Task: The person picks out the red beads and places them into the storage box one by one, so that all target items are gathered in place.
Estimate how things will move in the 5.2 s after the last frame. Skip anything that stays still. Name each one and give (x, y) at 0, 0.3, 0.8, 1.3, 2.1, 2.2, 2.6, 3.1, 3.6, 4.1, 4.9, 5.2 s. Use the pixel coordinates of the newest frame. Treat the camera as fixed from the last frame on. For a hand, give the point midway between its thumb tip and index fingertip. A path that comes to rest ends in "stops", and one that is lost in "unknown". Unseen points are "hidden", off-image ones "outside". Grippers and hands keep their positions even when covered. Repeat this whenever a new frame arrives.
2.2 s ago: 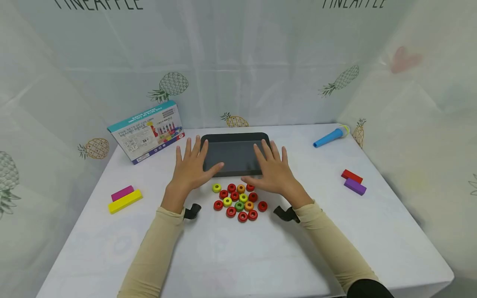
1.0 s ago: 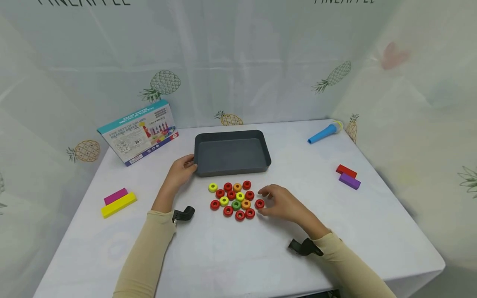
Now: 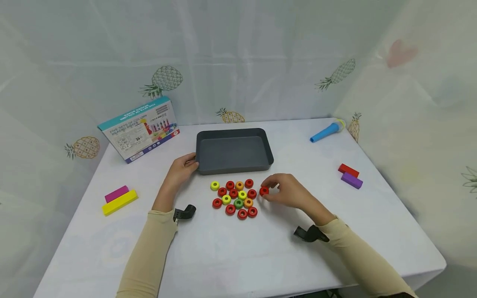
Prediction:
red ring bead: (264, 191) (260, 175) (252, 157) (249, 151) (248, 159) stops
red ring bead: (252, 194) (252, 194) (252, 194) (252, 194) (252, 194) (252, 194) (252, 194) (252, 194) (251, 193) (252, 193) (249, 160) (248, 153)
right hand: (264, 195) (260, 178) (252, 159) (250, 153) (251, 157) (252, 156) (255, 163) (253, 183) (251, 196) (251, 196) (251, 162) (250, 153)

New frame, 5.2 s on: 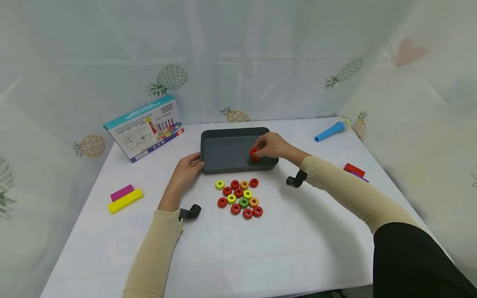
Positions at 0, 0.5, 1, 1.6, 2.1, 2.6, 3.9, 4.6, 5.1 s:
red ring bead: (253, 182) (253, 182) (253, 182) (253, 182) (253, 182) (254, 184) (258, 170) (252, 142) (248, 138)
right hand: (255, 153) (255, 146) (255, 150) (256, 145) (259, 162) (257, 183) (260, 171) (254, 142) (251, 137)

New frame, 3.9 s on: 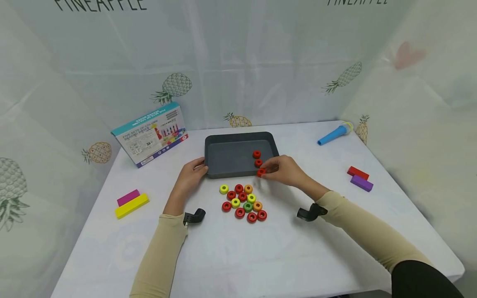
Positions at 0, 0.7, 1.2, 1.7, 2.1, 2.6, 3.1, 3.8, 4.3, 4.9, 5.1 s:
red ring bead: (261, 173) (254, 145) stops
red ring bead: (262, 215) (262, 215) (262, 215) (262, 215) (262, 215) (262, 215) (262, 215) (262, 215) (262, 215) (262, 200) (261, 189)
right hand: (263, 174) (257, 146) (253, 141) (253, 143) (254, 141) (250, 139) (253, 159) (262, 212) (262, 219) (262, 204) (261, 192)

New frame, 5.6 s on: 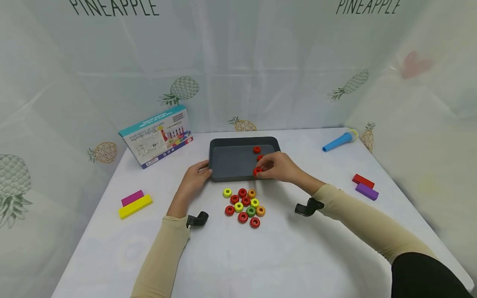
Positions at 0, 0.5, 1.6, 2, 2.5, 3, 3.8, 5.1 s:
red ring bead: (257, 171) (250, 160) (250, 166) stops
red ring bead: (242, 193) (242, 193) (242, 193) (242, 193) (242, 193) (242, 192) (242, 191) (236, 152)
right hand: (259, 174) (252, 161) (251, 164) (249, 171) (245, 188) (242, 194) (241, 194) (236, 152)

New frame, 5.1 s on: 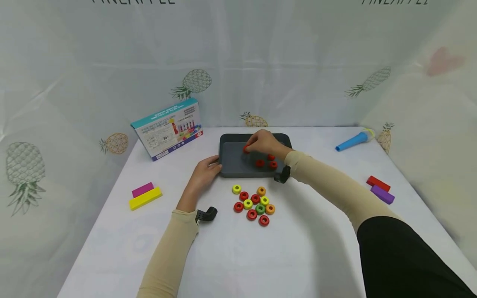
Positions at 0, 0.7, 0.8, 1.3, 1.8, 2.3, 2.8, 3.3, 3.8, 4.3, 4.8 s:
red ring bead: (255, 199) (255, 199) (255, 199) (255, 199) (255, 199) (255, 199) (256, 199) (256, 198) (257, 196) (253, 178) (251, 163)
right hand: (247, 148) (249, 145) (249, 145) (252, 144) (253, 153) (255, 184) (255, 202) (255, 203) (255, 201) (253, 182) (252, 163)

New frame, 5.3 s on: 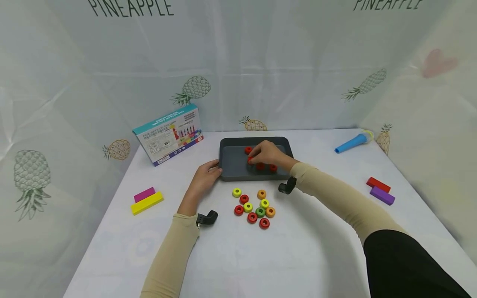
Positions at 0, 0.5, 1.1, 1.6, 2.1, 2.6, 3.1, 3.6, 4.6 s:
red ring bead: (244, 199) (244, 199) (244, 199) (244, 199) (244, 199) (244, 199) (244, 198) (244, 198) (247, 180)
right hand: (251, 160) (248, 161) (249, 159) (248, 166) (248, 186) (245, 199) (243, 202) (242, 201) (247, 184)

